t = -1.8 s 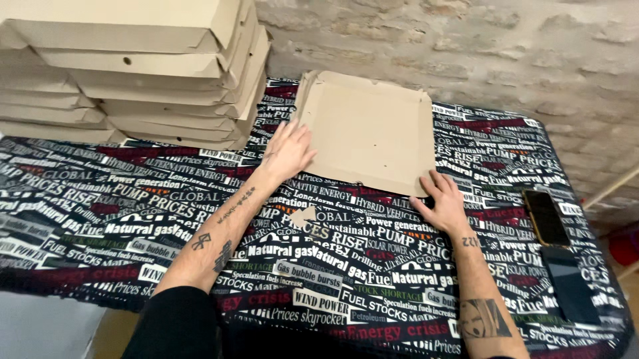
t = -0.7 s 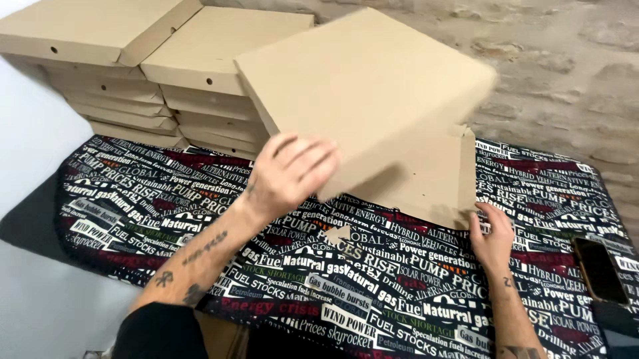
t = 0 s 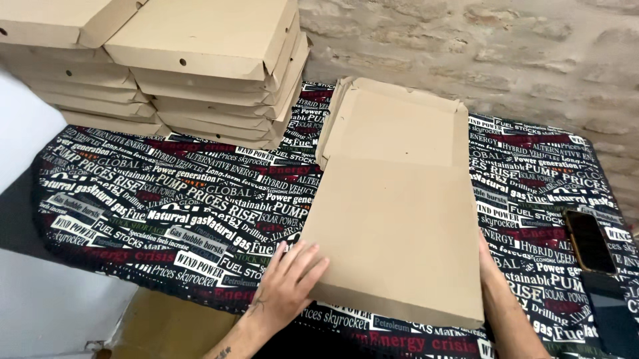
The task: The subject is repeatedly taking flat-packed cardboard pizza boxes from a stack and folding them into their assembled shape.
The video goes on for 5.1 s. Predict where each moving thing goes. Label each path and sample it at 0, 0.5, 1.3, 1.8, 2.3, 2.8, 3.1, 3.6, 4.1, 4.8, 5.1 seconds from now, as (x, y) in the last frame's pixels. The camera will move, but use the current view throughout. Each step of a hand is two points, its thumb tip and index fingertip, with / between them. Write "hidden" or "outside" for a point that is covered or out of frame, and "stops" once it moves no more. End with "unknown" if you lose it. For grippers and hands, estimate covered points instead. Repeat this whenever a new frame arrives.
brown pizza box top half: (397, 235) (341, 200) (157, 201) (175, 217) (175, 217) (175, 217) (175, 217) (175, 217) (175, 217) (187, 231) (236, 256)
brown pizza box bottom half: hidden (389, 270) (383, 272) (396, 277) (407, 275) (394, 270) (390, 256) (389, 266) (410, 231) (411, 142) (409, 134)
left hand: (312, 301)/(320, 255) (246, 273)/(253, 246) (77, 265)/(88, 264) (226, 289)/(225, 277) (306, 340)/(298, 331) (296, 334)/(282, 320) (288, 321)/(283, 316) (283, 311)/(281, 317) (283, 301)/(289, 298) (258, 264)/(259, 258) (310, 302)/(316, 293)
right hand: (469, 222)/(459, 214) (450, 228)/(459, 197) (463, 214)/(454, 220) (456, 225)/(449, 220) (461, 229)/(448, 222) (463, 222)/(452, 217) (462, 218)/(464, 207) (474, 330)/(466, 322) (489, 317)/(489, 286) (467, 183)/(477, 183) (435, 189)/(438, 181)

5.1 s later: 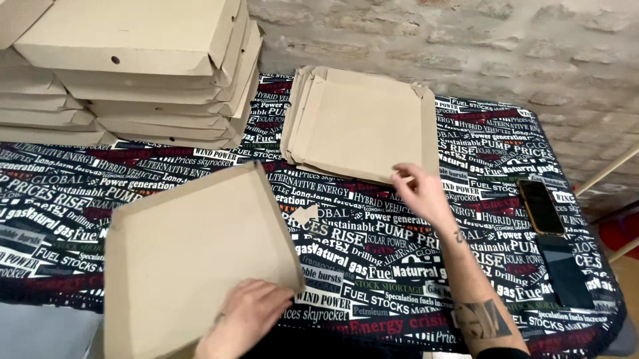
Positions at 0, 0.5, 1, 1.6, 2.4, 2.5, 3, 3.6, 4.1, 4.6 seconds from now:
brown pizza box top half: (200, 264) (251, 274) (307, 230) (352, 205) (351, 191) (354, 188) (354, 189) (353, 191) (355, 182) (363, 128)
left hand: (286, 300)/(291, 290) (208, 311)/(213, 283) (214, 234)/(207, 201) (288, 158)/(289, 152) (285, 158)/(277, 135) (295, 188)/(286, 187) (288, 243)/(287, 239) (287, 241)/(287, 239) (296, 222)/(307, 218) (325, 173)/(319, 157)
right hand: (399, 171)/(401, 163) (318, 227)/(318, 226) (396, 207)/(397, 211) (423, 201)/(425, 207) (428, 199)/(426, 203) (432, 193)/(428, 189) (440, 234)/(440, 235) (428, 269)/(427, 254) (435, 251)/(437, 222) (430, 182)/(427, 168)

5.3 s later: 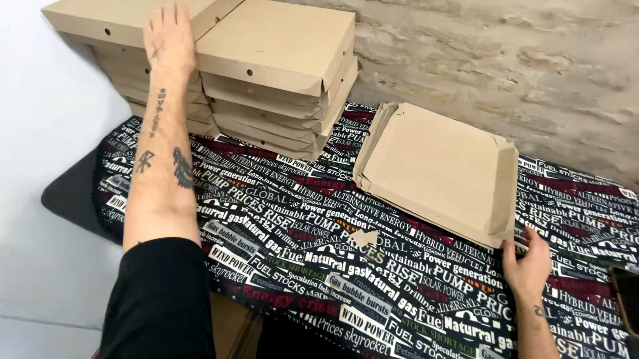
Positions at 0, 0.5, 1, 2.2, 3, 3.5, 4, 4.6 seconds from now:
brown pizza box top half: (135, 16) (129, 16) (405, 120) (420, 277) (342, 181) (261, 199) (196, 213) (211, 212)
brown pizza box bottom half: hidden hidden hidden hidden (406, 290) (406, 305) stops
left hand: (180, 46)/(187, 12) (157, 39)/(166, 23) (271, 169)/(282, 159) (355, 315)/(361, 293) (276, 278)/(263, 251) unknown
right hand: (509, 240)/(526, 228) (508, 242)/(523, 230) (516, 242)/(524, 234) (513, 229)/(493, 225) (495, 249)/(483, 235) (493, 246)/(487, 245) (492, 254)/(485, 250) (497, 261)/(495, 259)

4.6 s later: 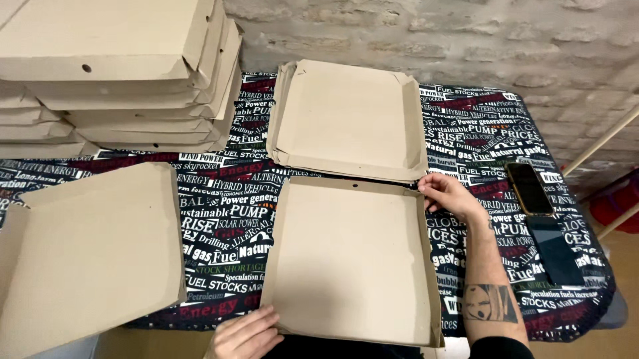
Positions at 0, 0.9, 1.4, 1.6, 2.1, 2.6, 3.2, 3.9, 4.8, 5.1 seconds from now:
brown pizza box bottom half: (351, 259) (356, 245) (329, 218) (327, 214) (326, 210) (330, 218) (340, 224) stops
left hand: (286, 339)/(278, 335) (277, 321)/(292, 308) (273, 290)/(276, 287) (269, 274)/(275, 275) (269, 278)/(277, 278) (285, 292)/(289, 290) (294, 290)/(296, 293) (300, 294)/(303, 295) (296, 294)/(301, 301) (300, 296)/(300, 303)
right hand: (421, 191)/(419, 190) (430, 168)/(429, 161) (410, 184)/(406, 186) (409, 216)/(417, 228) (414, 265)/(409, 250) (424, 267)/(420, 247) (429, 271)/(431, 267) (436, 269)/(430, 262) (429, 266)/(431, 271) (430, 260)/(438, 273)

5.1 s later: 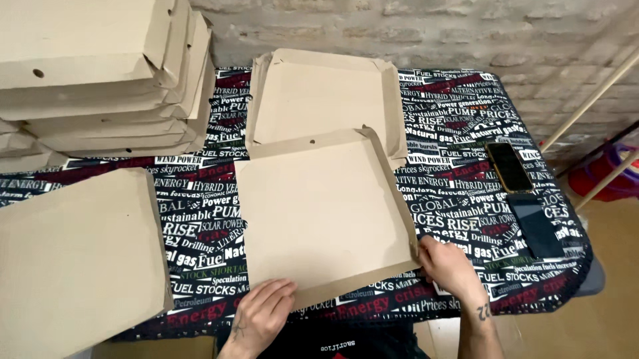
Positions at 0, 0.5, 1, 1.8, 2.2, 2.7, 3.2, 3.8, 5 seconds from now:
brown pizza box top half: (75, 259) (75, 259) (75, 259) (233, 271) (244, 267) (305, 260) (315, 258) (334, 240) (327, 159)
brown pizza box bottom half: (324, 216) (314, 221) (320, 185) (329, 111) stops
left hand: (292, 295)/(293, 302) (279, 304)/(281, 309) (233, 296)/(200, 255) (336, 337)/(326, 293) (167, 228)/(143, 216) (233, 194)/(237, 176) (246, 192)/(249, 181) (246, 206)/(243, 195) (272, 219)/(263, 193)
right hand: (419, 248)/(428, 259) (411, 248)/(422, 260) (414, 211)/(407, 204) (350, 182)/(351, 169) (304, 187)/(303, 168) (380, 175)/(372, 179) (385, 190)/(384, 188) (412, 159)/(408, 154) (404, 173)/(405, 176)

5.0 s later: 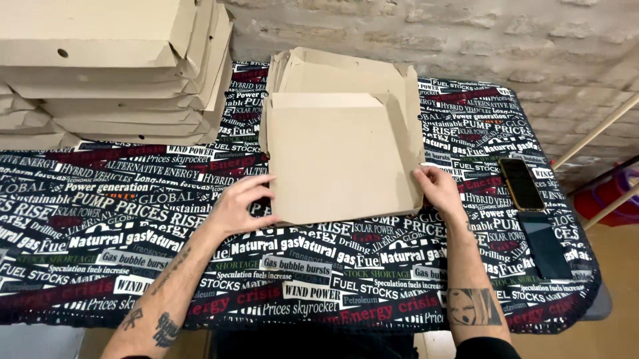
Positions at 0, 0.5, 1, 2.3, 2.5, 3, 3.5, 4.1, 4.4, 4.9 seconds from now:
brown pizza box top half: (339, 158) (338, 153) (339, 152) (353, 111) (352, 112) stops
closed brown pizza box: (88, 28) (88, 28) (88, 28) (88, 28) (88, 28) (88, 28) (88, 28) (78, 28) (250, 157) (340, 222)
left hand: (280, 213)/(273, 186) (284, 221)/(273, 218) (283, 218)/(277, 214) (294, 154)/(294, 150) (295, 161)/(291, 151) (285, 160)/(282, 150) (239, 107)/(240, 82) (175, 90)/(179, 64) (250, 246)/(263, 234) (251, 274)/(268, 270)
right hand: (414, 177)/(415, 181) (421, 197)/(417, 195) (417, 201)/(411, 195) (415, 177)/(417, 161) (403, 187)/(400, 180) (414, 166)/(404, 165) (410, 179)/(406, 172) (407, 176)/(410, 169) (417, 171)/(414, 163) (412, 168)/(402, 164)

